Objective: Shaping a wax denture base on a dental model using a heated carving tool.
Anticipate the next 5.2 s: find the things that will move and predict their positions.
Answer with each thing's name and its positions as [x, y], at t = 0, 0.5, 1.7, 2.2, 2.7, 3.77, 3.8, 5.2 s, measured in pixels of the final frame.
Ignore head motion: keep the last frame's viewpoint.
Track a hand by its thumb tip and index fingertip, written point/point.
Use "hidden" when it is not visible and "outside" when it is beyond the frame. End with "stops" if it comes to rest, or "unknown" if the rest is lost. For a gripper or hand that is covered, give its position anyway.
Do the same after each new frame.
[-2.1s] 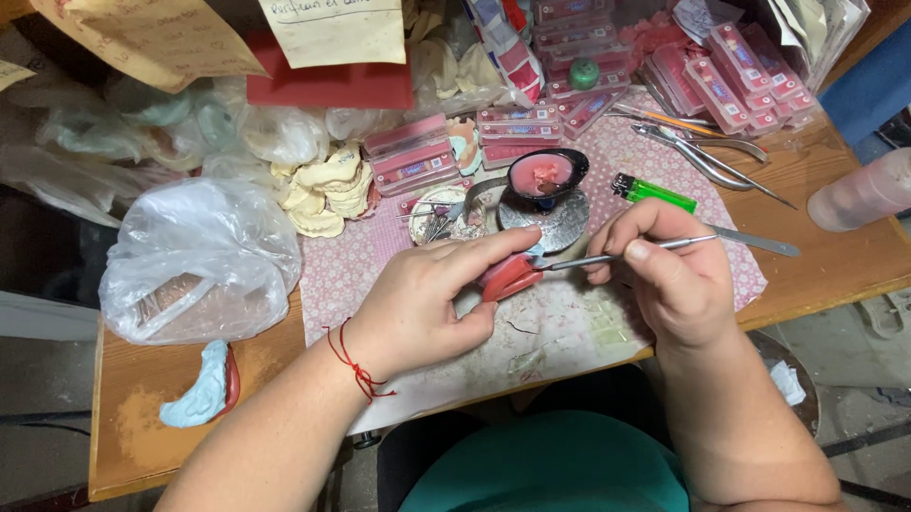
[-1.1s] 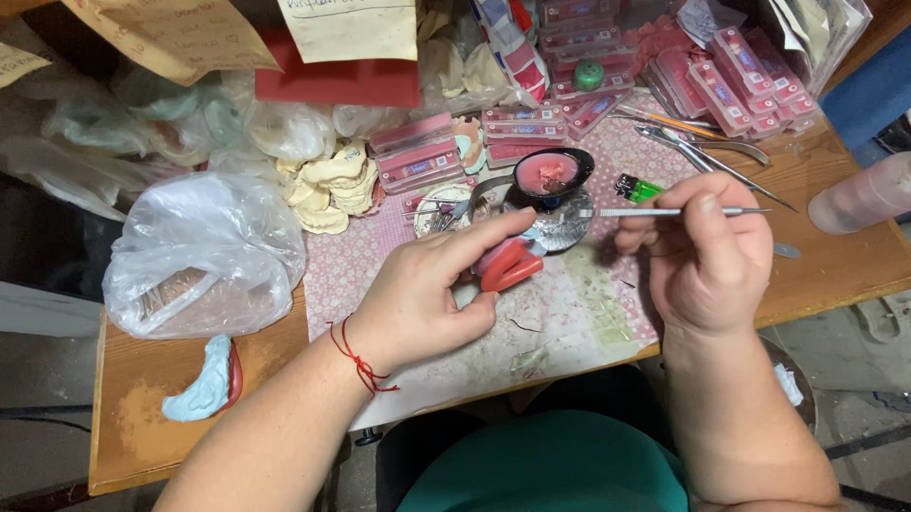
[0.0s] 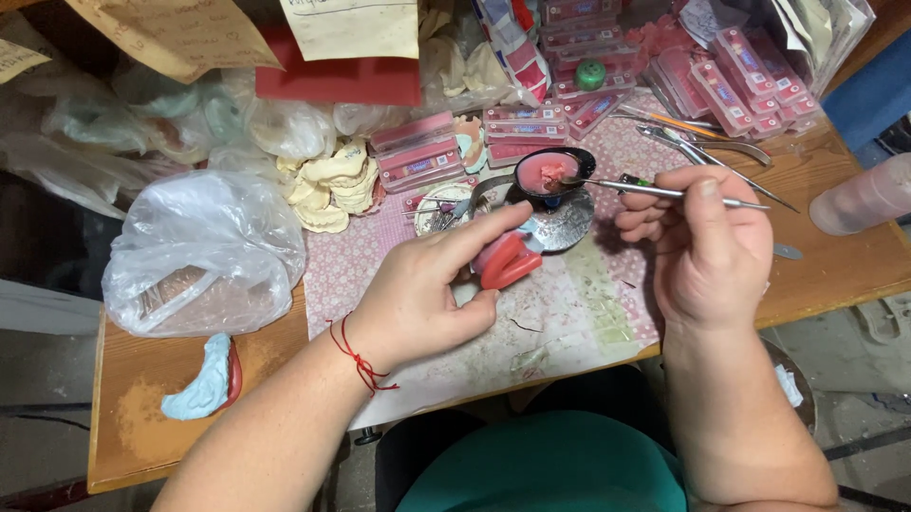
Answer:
blue dental model with red wax rim: [507, 259] [505, 259] [507, 268] [504, 259] [502, 259] [508, 262] [507, 260] [486, 259]
metal wax carving tool: [666, 193] [661, 200] [637, 243] [665, 195] [665, 203] [678, 195] [676, 196] [675, 251]
left hand: [480, 299]/[526, 213] [480, 298]/[523, 212] [483, 301]/[528, 221] [490, 307]/[510, 217] [486, 309]/[513, 212] [492, 310]/[518, 213] [493, 308]/[518, 213] [496, 297]/[498, 201]
right hand: [700, 177]/[663, 181] [690, 192]/[660, 189] [655, 235]/[633, 234] [703, 181]/[665, 184] [700, 191]/[667, 194] [715, 184]/[672, 187] [712, 180]/[668, 184] [707, 267]/[666, 245]

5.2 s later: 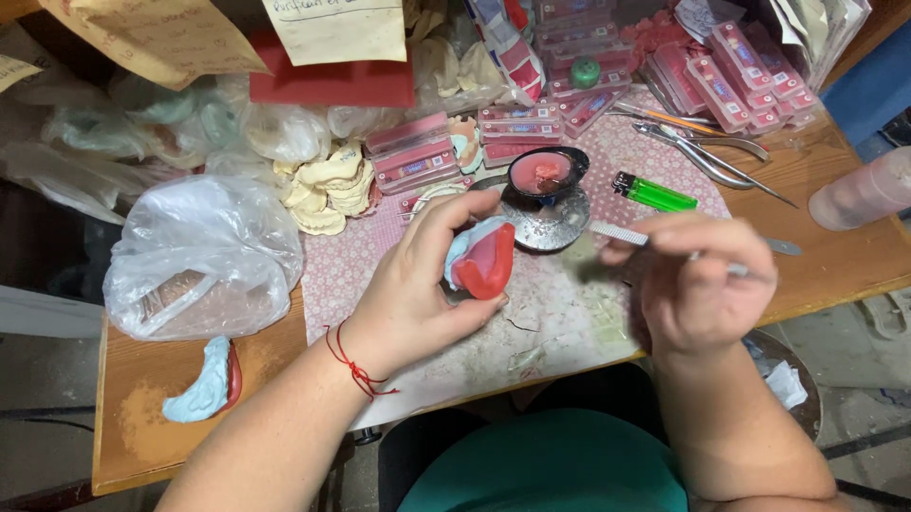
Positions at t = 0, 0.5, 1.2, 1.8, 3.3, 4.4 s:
metal wax carving tool: [669, 247] [658, 198] [610, 280] [674, 222] [645, 260] [602, 269]
left hand: [492, 296]/[492, 199] [512, 322]/[498, 199] [485, 289]/[506, 220] [485, 301]/[496, 216] [489, 276]/[493, 227] [471, 296]/[498, 230]
right hand: [702, 263]/[661, 241] [672, 183]/[646, 185] [624, 294]/[593, 279] [692, 215]/[659, 207] [651, 267]/[626, 256] [610, 277]/[588, 265]

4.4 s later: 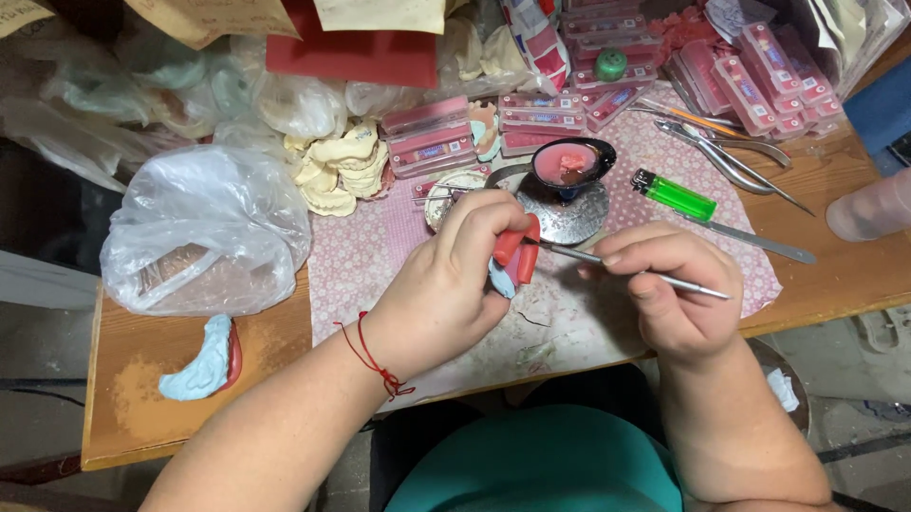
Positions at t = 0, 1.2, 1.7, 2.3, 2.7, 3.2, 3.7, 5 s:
blue dental model with red wax rim: [515, 255] [508, 247] [511, 251] [511, 250] [508, 243] [509, 245] [510, 248] [504, 234]
metal wax carving tool: [629, 269] [674, 199] [624, 270] [615, 282] [688, 203] [658, 252] [623, 270] [694, 210]
left hand: [490, 289]/[524, 222] [480, 286]/[517, 208] [473, 281]/[521, 215] [477, 274]/[522, 214] [475, 284]/[519, 206] [482, 283]/[521, 209] [481, 288]/[525, 210] [503, 275]/[513, 187]
right hand: [638, 278]/[613, 264] [697, 190]/[674, 191] [634, 281]/[610, 268] [629, 296]/[604, 281] [712, 194]/[690, 194] [670, 258]/[646, 244] [632, 280]/[610, 268] [712, 208]/[690, 200]

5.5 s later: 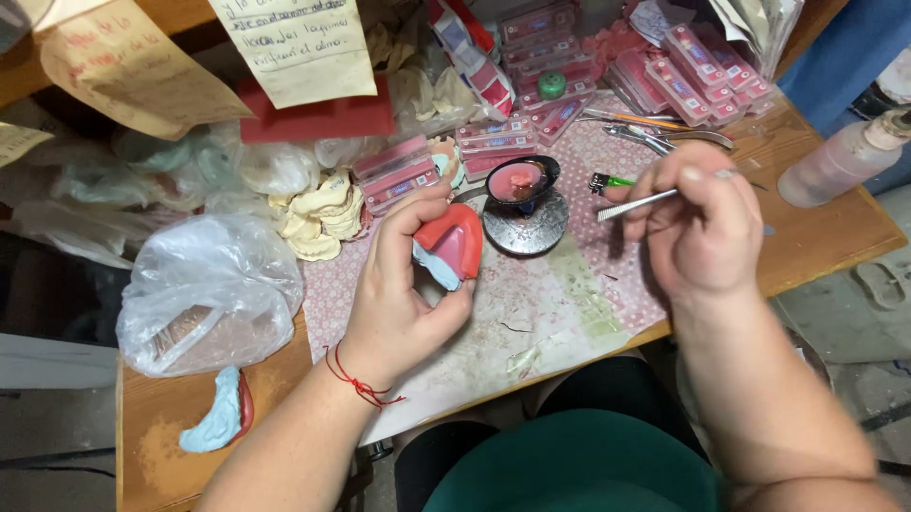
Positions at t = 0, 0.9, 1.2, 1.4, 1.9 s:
metal wax carving tool: [666, 195] [637, 303] [688, 234] [652, 229] [633, 256]
round metal alcohol burner: [525, 225] [529, 255] stops
right hand: [681, 174]/[662, 187] [645, 271]/[641, 292] [709, 248]/[671, 227] [670, 276]/[646, 232] [630, 257]/[616, 250]

